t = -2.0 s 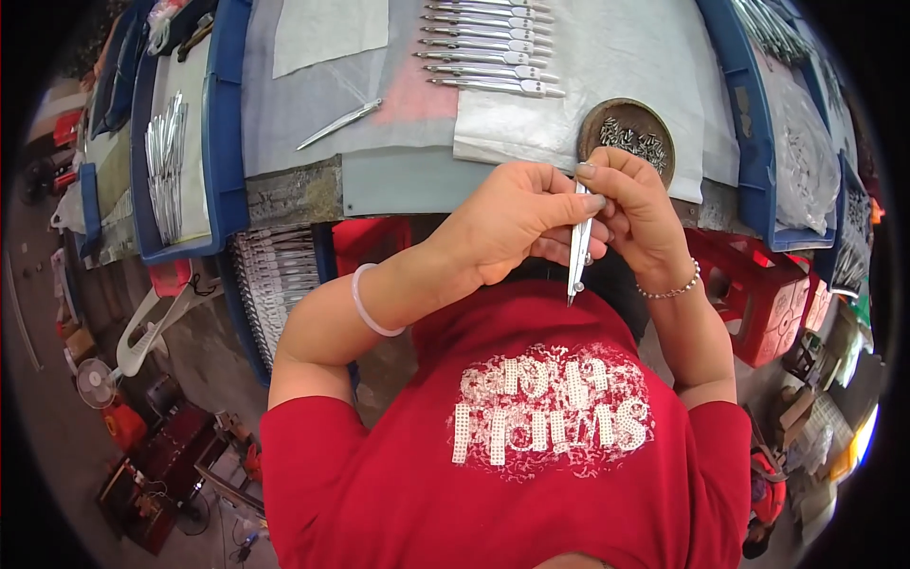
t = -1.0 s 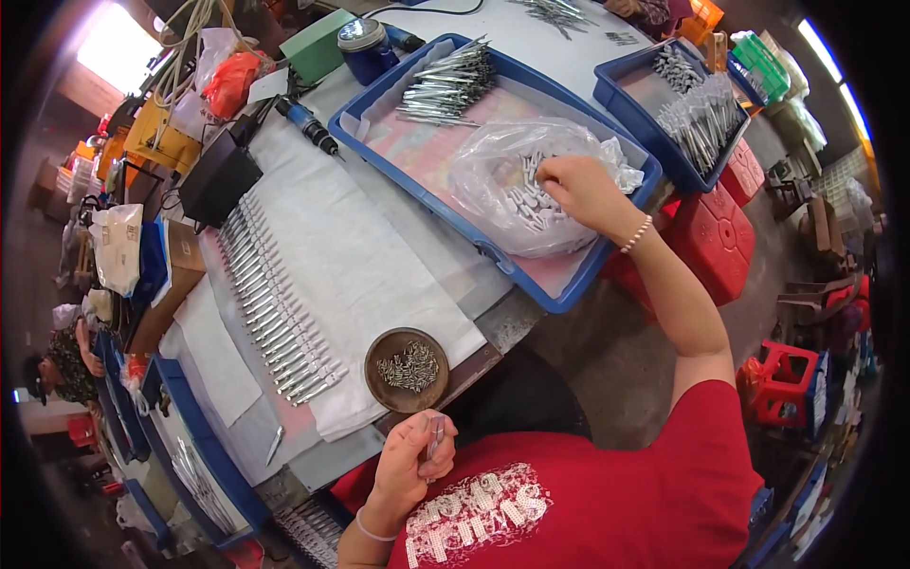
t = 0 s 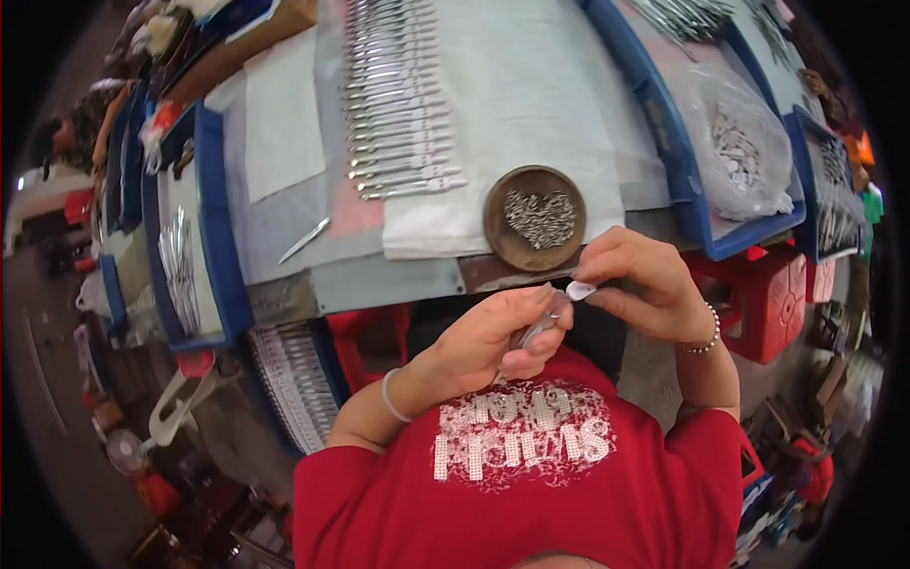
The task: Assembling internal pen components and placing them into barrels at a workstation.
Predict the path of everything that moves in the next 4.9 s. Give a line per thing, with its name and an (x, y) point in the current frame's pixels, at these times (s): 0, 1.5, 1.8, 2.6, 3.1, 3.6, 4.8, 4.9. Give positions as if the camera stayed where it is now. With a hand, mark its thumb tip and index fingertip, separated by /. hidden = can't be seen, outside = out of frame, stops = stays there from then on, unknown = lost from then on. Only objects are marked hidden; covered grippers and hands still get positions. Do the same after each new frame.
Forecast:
silver two-legged pen body: (537, 330) (507, 338) (512, 331) (475, 317) (484, 309) (492, 296) (490, 322) (489, 322)
white plastic stemmed cap: (580, 290) (529, 299) (532, 292) (491, 276) (502, 269) (505, 273) (514, 283) (512, 281)
left hand: (540, 287)/(561, 323) (503, 291)/(532, 311) (501, 287)/(530, 310) (460, 276)/(492, 291) (472, 268)/(496, 285) (484, 281)/(496, 292) (484, 285)/(510, 297) (481, 285)/(509, 298)
right hand: (597, 298)/(591, 277) (520, 186)/(502, 206) (525, 180)/(502, 191) (549, 203)/(548, 200) (515, 279)/(518, 270) (505, 280)/(515, 280) (548, 233)/(537, 215) (555, 214)/(542, 199)

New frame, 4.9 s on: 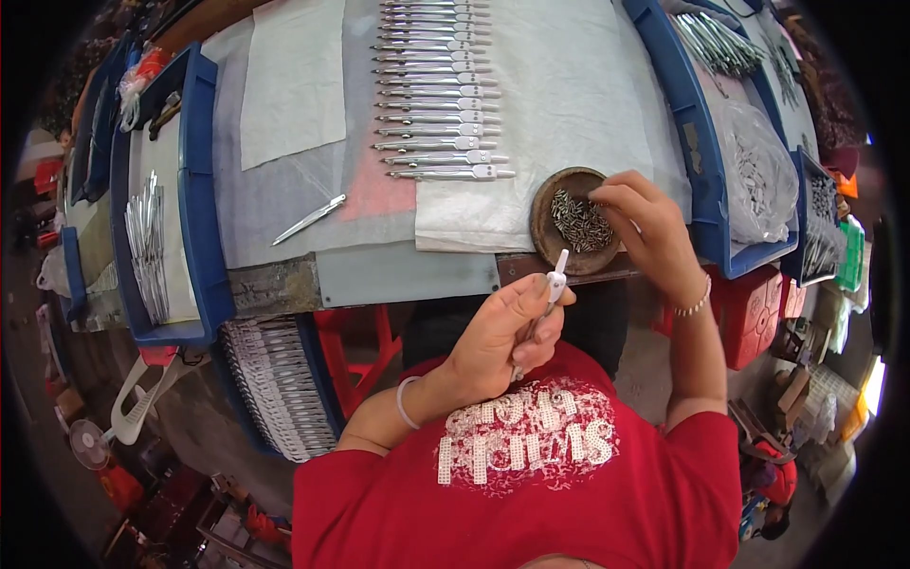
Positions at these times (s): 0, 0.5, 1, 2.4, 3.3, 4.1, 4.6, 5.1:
silver two-legged pen body: (537, 323) (526, 318) (528, 309) (444, 201) (439, 187) stops
white plastic stemmed cap: (556, 280) (544, 280) (540, 271) hidden (488, 187) stops
slim silver metal leg: hidden hidden hidden hidden (335, 209) (543, 302) (561, 345) (571, 318)
left hand: (538, 284)/(565, 299) (525, 279)/(556, 296) (524, 269)/(544, 289) (277, 260)/(271, 228) (325, 215)/(314, 208) (519, 325)/(516, 313) (564, 339)/(558, 336) (573, 316)/(570, 310)
right hand: (610, 217)/(600, 201) (601, 223)/(604, 217) (565, 279)/(573, 276) (509, 217)/(503, 203) (533, 321)/(531, 305) (560, 285)/(551, 283) (569, 298)/(563, 303) (574, 270)/(568, 279)

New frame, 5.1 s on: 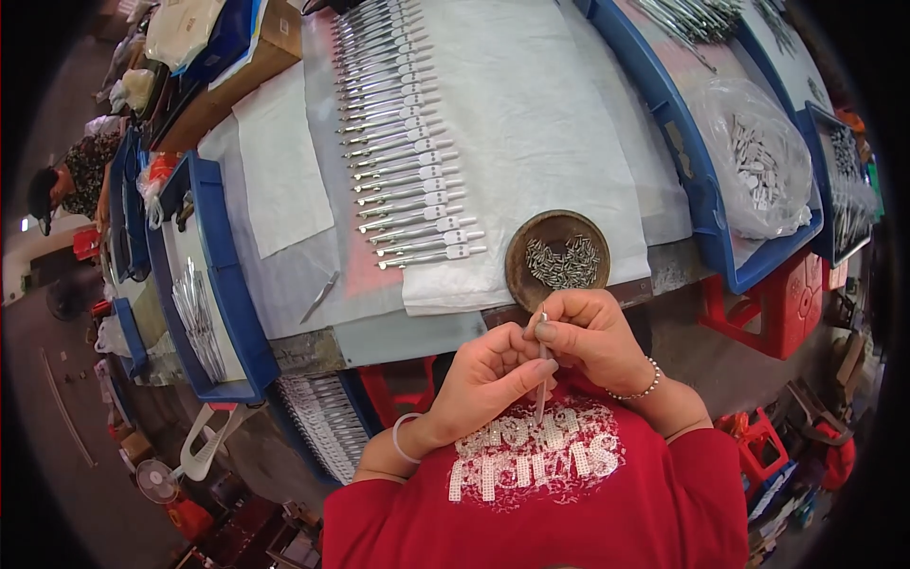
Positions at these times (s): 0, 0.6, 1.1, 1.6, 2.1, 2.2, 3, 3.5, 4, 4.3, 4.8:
slim silver metal leg: (542, 370) (539, 368) (544, 374) (558, 347) (566, 310) (567, 295) (454, 367) (545, 316) (531, 365) (530, 395) (538, 360)
silver metal leg with pointed tip: hidden hidden hidden hidden hidden hidden hidden (570, 352) (540, 360) (539, 386) (545, 359)
left hand: (544, 368)/(544, 360) outside unknown
right hand: (541, 325)/(537, 333) (537, 326)/(535, 336) (544, 335)/(538, 346) (569, 303)/(567, 313) (584, 271)/(583, 280) (593, 291)/(584, 277) (649, 16)/(648, 10) (591, 325)/(572, 318) (536, 371)/(537, 356) (542, 368)/(549, 360) (538, 293)/(551, 304)

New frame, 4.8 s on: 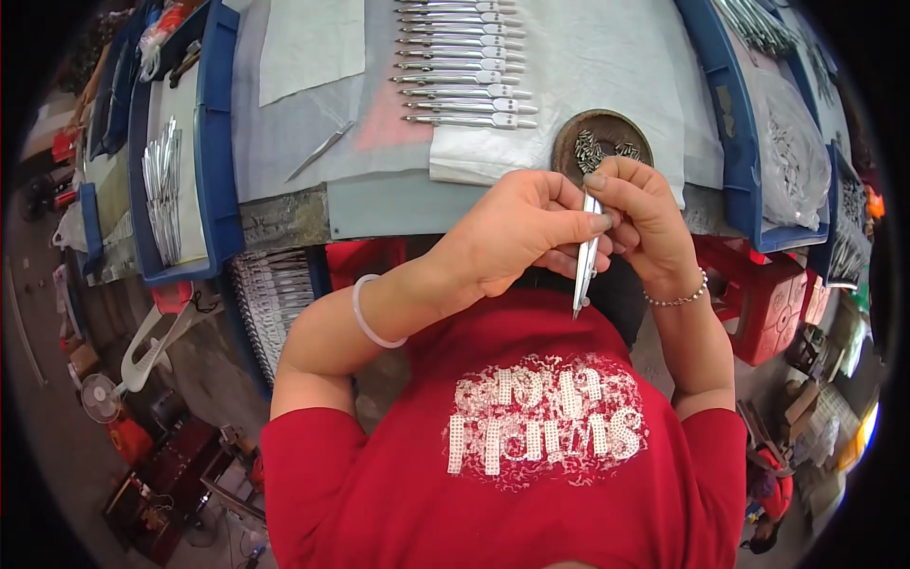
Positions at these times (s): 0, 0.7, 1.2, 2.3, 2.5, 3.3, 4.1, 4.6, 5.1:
slim silver metal leg: (582, 253) (613, 261) (615, 261) (605, 276) (592, 286) (578, 293) (577, 277) (583, 272) (541, 247)
silver metal leg with pointed tip: (590, 253) (618, 265) (619, 265) (611, 280) (598, 290) (584, 297) (583, 280) (588, 275) (547, 250)
white plastic stemmed cap: hidden hidden hidden (673, 228) (653, 233) (621, 240) (606, 240) (608, 235) (564, 201)
left hand: (600, 214)/(596, 217) (605, 198)/(628, 246) (620, 224)/(624, 262) (622, 223)/(641, 265) (610, 235)/(630, 278) (591, 238)/(620, 274) (580, 228)/(605, 259) (582, 222)/(607, 253) (537, 197)/(572, 223)
right hand: (596, 177)/(606, 194) (651, 225)/(649, 239) (776, 156)/(774, 147) (678, 243)/(671, 213) (665, 245)/(655, 214) (649, 183)/(623, 161) (640, 122)/(622, 136) (627, 112)/(613, 127) (652, 157)/(646, 145)

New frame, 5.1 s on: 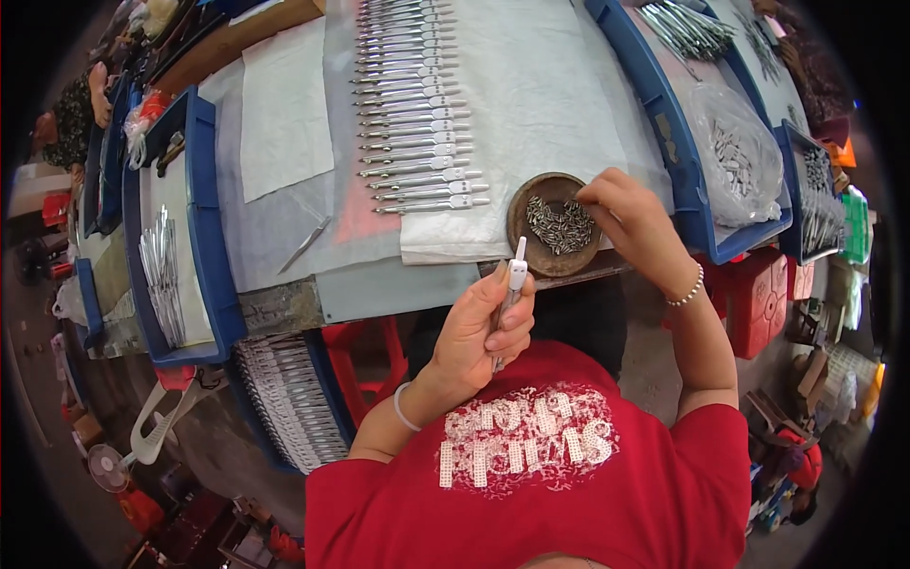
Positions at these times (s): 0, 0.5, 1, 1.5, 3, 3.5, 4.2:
slim silver metal leg: (503, 312) (499, 315) (509, 311) (524, 301) (516, 327) (503, 323) (508, 319)
silver metal leg with pointed tip: (509, 313) (505, 316) (514, 312) (529, 302) (522, 328) (509, 324) (512, 320)
white plastic stemmed cap: (518, 269) (514, 271) (524, 265) (535, 275) (536, 284) (523, 278) (524, 276)
left hand: (495, 269)/(527, 287) (493, 271)/(524, 288) (507, 264)/(525, 290) (520, 286)/(533, 292) (518, 283)/(545, 304) (500, 276)/(533, 296) (506, 276)/(525, 291)
right hand: (596, 207)/(589, 197) (572, 209)/(576, 205) (545, 278)/(546, 270) (553, 288)/(554, 277) (576, 214)/(572, 205) (570, 212)/(571, 205) (540, 292)/(545, 280)

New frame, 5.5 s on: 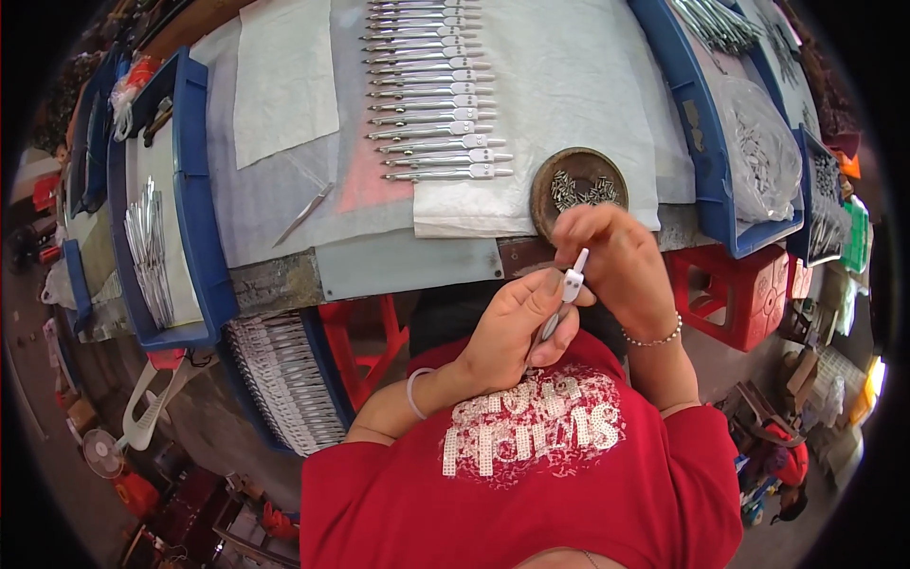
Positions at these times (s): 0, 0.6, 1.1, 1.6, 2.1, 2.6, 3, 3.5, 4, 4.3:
slim silver metal leg: (549, 324) (551, 316) (553, 308) (538, 306) (454, 325) outside outside outside stops
silver metal leg with pointed tip: (555, 326) (557, 318) (558, 311) (544, 309) (459, 329) outside outside outside stops
white plastic stemmed cap: (573, 280) (574, 272) (574, 266) (572, 255) hidden hidden hidden outside stops
slim silver metal leg: (303, 215) (303, 215) (303, 215) (303, 215) (303, 215) (303, 215) (303, 215) (303, 215) (324, 220) (347, 226)
left hand: (546, 274)/(581, 297) (568, 287)/(583, 304) (555, 249)/(586, 283) (544, 248)/(572, 277) (505, 244)/(539, 246) (294, 226)/(284, 195) (312, 246)/(306, 224) (310, 241)/(301, 215) (322, 217)/(323, 180) (343, 239)/(332, 213)
right hand: (606, 230)/(582, 235) (601, 174)/(593, 208) (613, 152)/(603, 184) (575, 153)/(563, 165) (503, 323)/(516, 299) outside outside outside (582, 244)/(573, 228) (523, 326)/(504, 302)

